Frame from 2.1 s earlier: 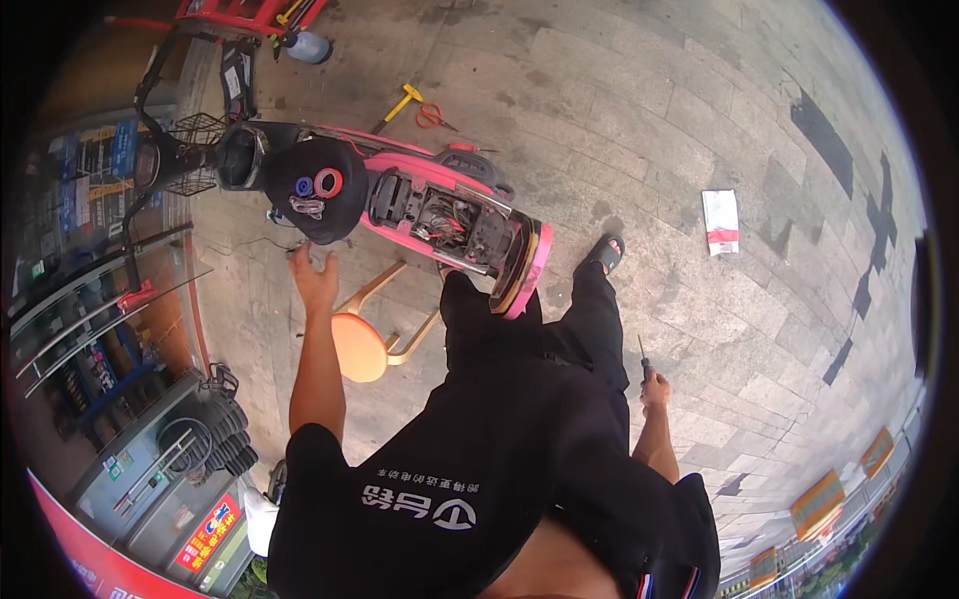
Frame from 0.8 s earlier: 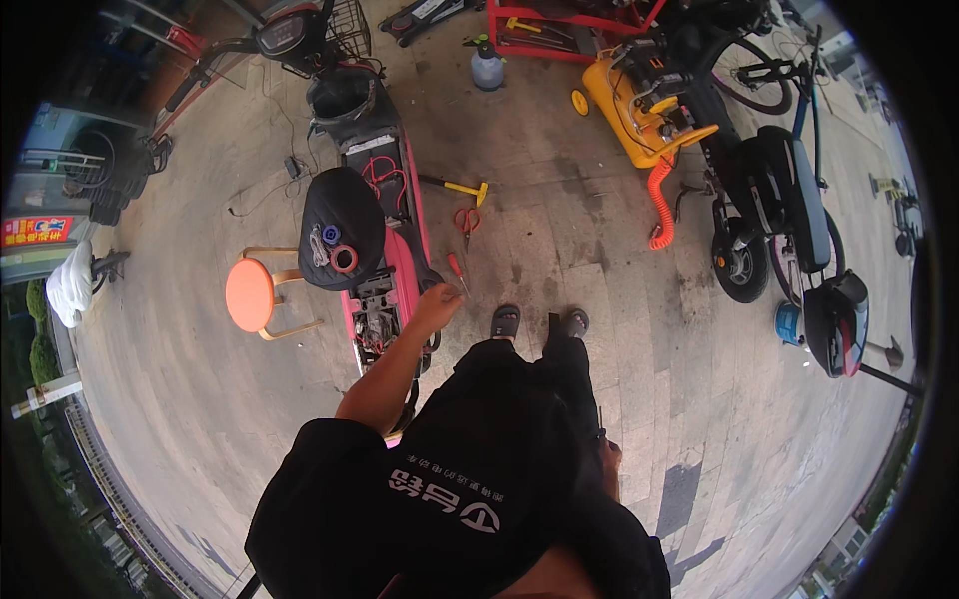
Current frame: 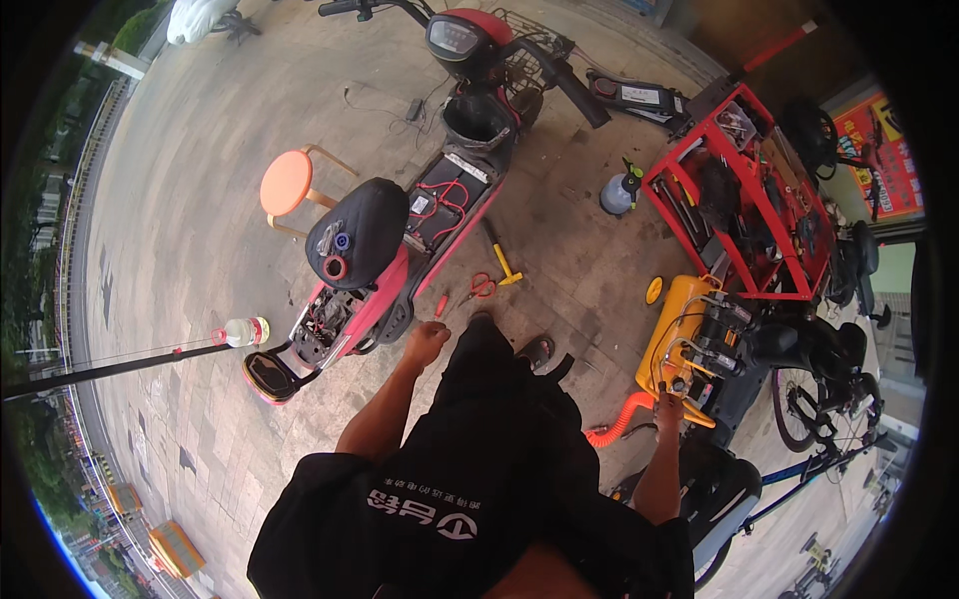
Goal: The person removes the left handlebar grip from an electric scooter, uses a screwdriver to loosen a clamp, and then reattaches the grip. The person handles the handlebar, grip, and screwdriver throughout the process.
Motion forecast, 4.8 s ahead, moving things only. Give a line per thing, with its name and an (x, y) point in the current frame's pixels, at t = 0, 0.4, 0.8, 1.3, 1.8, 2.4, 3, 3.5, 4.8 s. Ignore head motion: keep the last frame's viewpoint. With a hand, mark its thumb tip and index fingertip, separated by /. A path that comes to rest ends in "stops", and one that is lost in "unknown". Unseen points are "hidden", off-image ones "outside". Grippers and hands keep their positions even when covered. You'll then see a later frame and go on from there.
black-handled screwdriver: (662, 388) (644, 356) (666, 306) (676, 155) (661, 159) (670, 160) (662, 168) (655, 175) (649, 172)
left hand: (446, 333)/(443, 332) (457, 285)/(455, 284) (467, 231)/(466, 232) (507, 123)/(517, 131) (584, 107)/(580, 123) (571, 103)/(532, 111) (558, 82)/(542, 91) (554, 86)/(538, 92) (501, 73)/(529, 83)
right hand: (663, 392)/(660, 396) (644, 361)/(642, 365) (666, 315)/(668, 311) (685, 164)/(682, 159) (672, 163)/(669, 161) (684, 165)/(681, 162) (674, 173)/(671, 171) (665, 180)/(662, 179) (660, 177)/(657, 178)

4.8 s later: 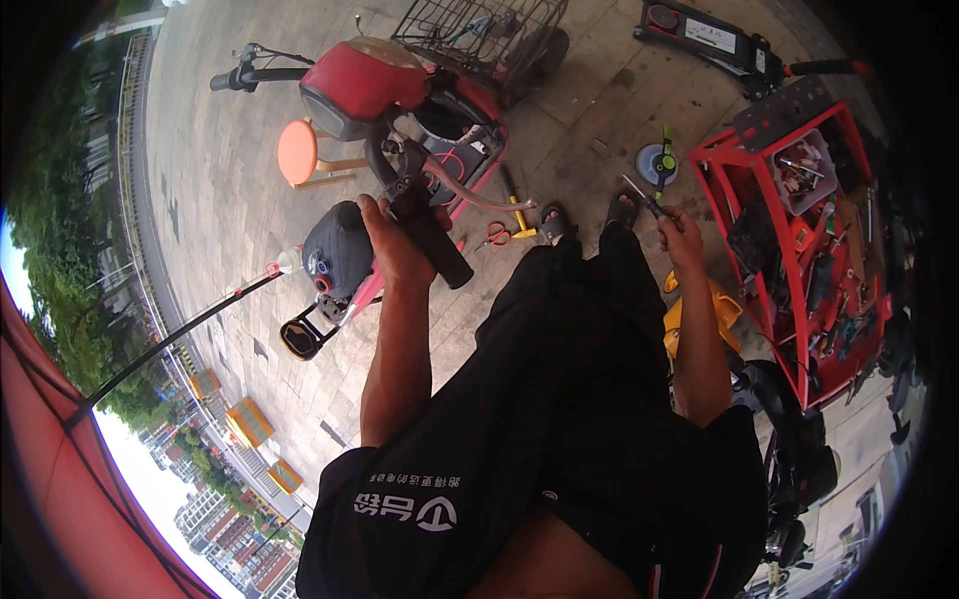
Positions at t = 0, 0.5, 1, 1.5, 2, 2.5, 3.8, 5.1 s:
black-handled screwdriver: (650, 204) (657, 206) (664, 203) (740, 180) (783, 197) (799, 201) hidden hidden
left hand: (360, 197)/(410, 179) (408, 191)/(412, 187) (416, 189)/(409, 191) (400, 194)/(397, 190) (406, 193)/(398, 193) (417, 195)/(408, 195) (439, 208)/(408, 193) (419, 198)/(399, 202)
right hand: (661, 217)/(661, 211) (668, 221)/(668, 215) (676, 217)/(675, 212) (731, 209)/(734, 198) (788, 204)/(792, 211) (806, 205)/(809, 204) (723, 175)/(721, 172) (721, 188)/(719, 187)

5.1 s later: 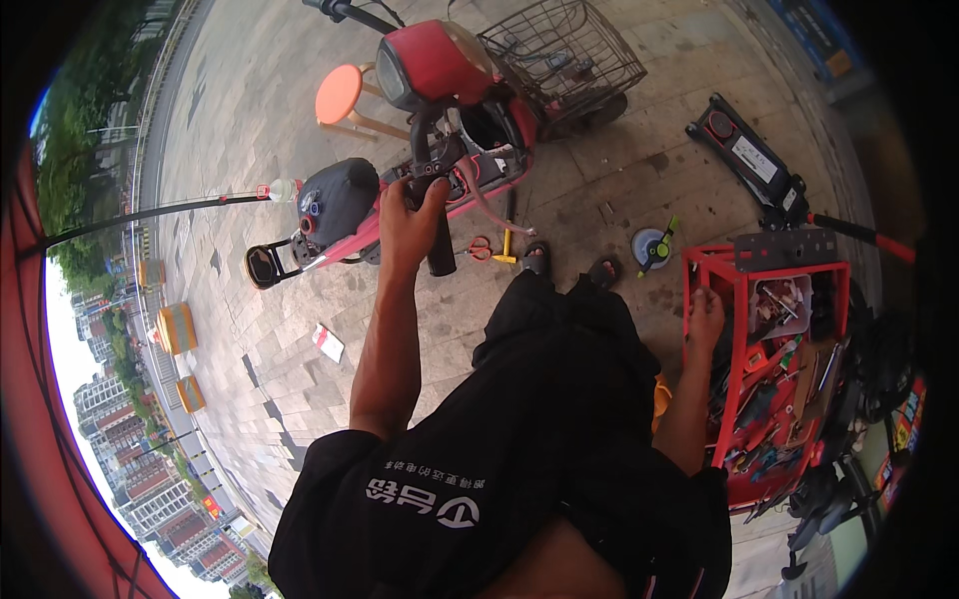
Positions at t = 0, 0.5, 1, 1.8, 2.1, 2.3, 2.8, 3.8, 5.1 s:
black rubber handlebar grip: (437, 243) (437, 242) (425, 242) (410, 251) (414, 264) (421, 266) (441, 236) stops
left hand: (437, 185)/(417, 181) (449, 184)/(435, 178) (427, 174)/(425, 179) (396, 188)/(389, 176) (417, 213)/(388, 197) (413, 228)/(379, 198) (425, 213)/(395, 198) (411, 210)/(398, 209) (403, 196)/(438, 176)
right hand: (700, 290)/(698, 289) (699, 293)/(697, 293) (686, 293)/(687, 293) (628, 323)/(625, 324) (619, 310)/(616, 312) (653, 261)/(648, 260) (614, 222)/(605, 220) (589, 269)/(581, 271) (563, 274)/(563, 266)

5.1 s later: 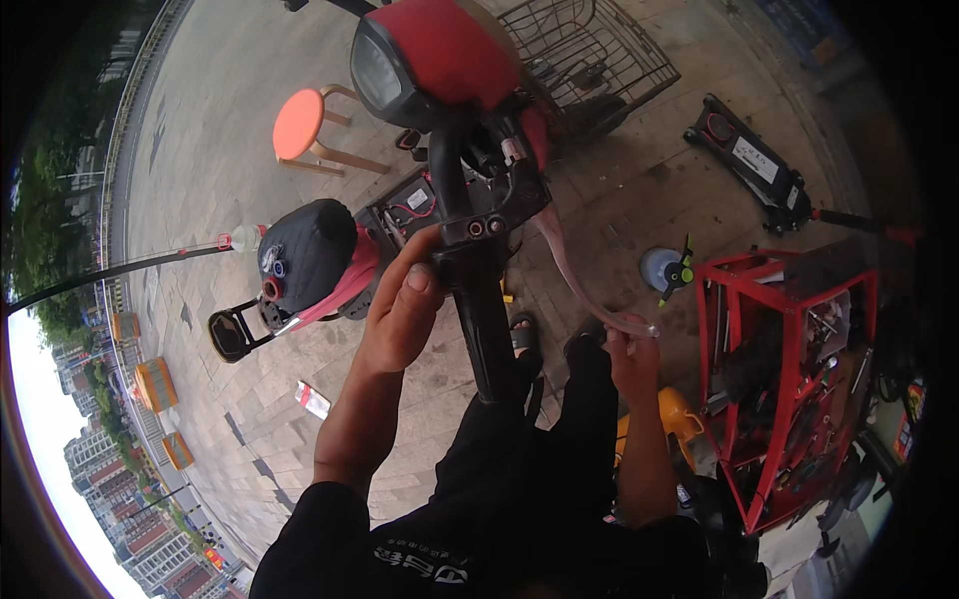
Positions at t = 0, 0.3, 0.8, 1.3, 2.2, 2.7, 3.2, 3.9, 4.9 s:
black rubber handlebar grip: (485, 332) (532, 314) (480, 343) (424, 333) (462, 318) (469, 316) (480, 329) hidden (477, 327)
left hand: (423, 272)/(465, 226) (453, 253)/(489, 227) (520, 281)/(557, 245) (587, 311)/(592, 297) (603, 297)/(609, 283) (608, 303)/(616, 288) (604, 303)/(611, 288) (578, 272)/(580, 262) (434, 332)/(432, 330)
right hand: (612, 333)/(611, 323) (560, 394)/(559, 377) (470, 403)/(488, 326) (503, 384)/(479, 352) (571, 256)/(504, 272) (567, 268)/(503, 305) (602, 290)/(536, 301) (815, 480)/(822, 481) (772, 492)/(772, 488)

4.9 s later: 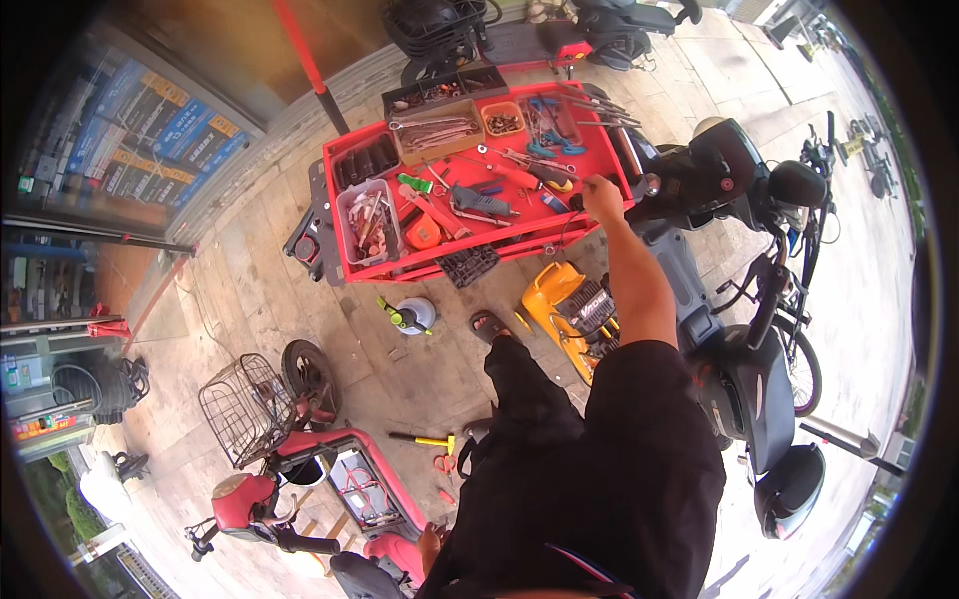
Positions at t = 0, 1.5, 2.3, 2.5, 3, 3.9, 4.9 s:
blue T-handle hex screwdriver: (542, 120) (539, 104) (563, 82) (544, 80) (396, 381) (363, 567) (325, 514)
left hand: (430, 520)/(434, 519) (422, 488)/(423, 488) (413, 468)/(417, 469) (425, 466)/(429, 466) (405, 454)/(419, 439) (360, 554)/(358, 546) (316, 521)/(311, 513)
right hand: (586, 182)/(586, 181) (541, 111)/(549, 119) (559, 96)/(557, 97) (554, 94)/(548, 96) (429, 359)/(411, 368) (300, 531)/(268, 526) (303, 543)/(257, 529)

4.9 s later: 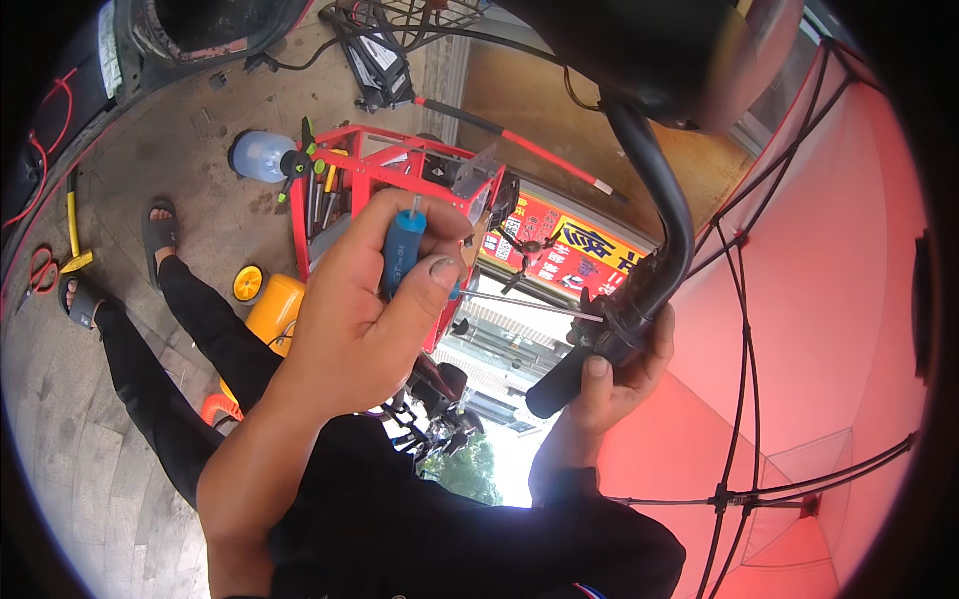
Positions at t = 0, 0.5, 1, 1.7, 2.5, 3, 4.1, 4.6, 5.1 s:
blue T-handle hex screwdriver: (408, 262) (413, 227) (433, 243) (447, 305) (432, 304) (423, 261) (369, 218) (365, 176) hidden
black rubber handlebar grip: (563, 383) (563, 377) (563, 379) (564, 380) (564, 381) (565, 382) (577, 369) (577, 369) (584, 342)
left hand: (448, 263)/(452, 231) (448, 235)/(454, 209) (465, 256)/(472, 224) (478, 286)/(504, 248) (469, 300)/(476, 257) (457, 261)/(447, 236) (400, 263)/(454, 226) (387, 245)/(403, 198) (534, 315)/(540, 291)
right hand: (597, 357)/(661, 299) (600, 369)/(673, 313) (598, 371)/(671, 316) (599, 370)/(671, 318) (591, 382)/(659, 329) (590, 381)/(660, 325) (498, 330)/(466, 311) (328, 151)/(298, 143) (232, 243)/(217, 262)

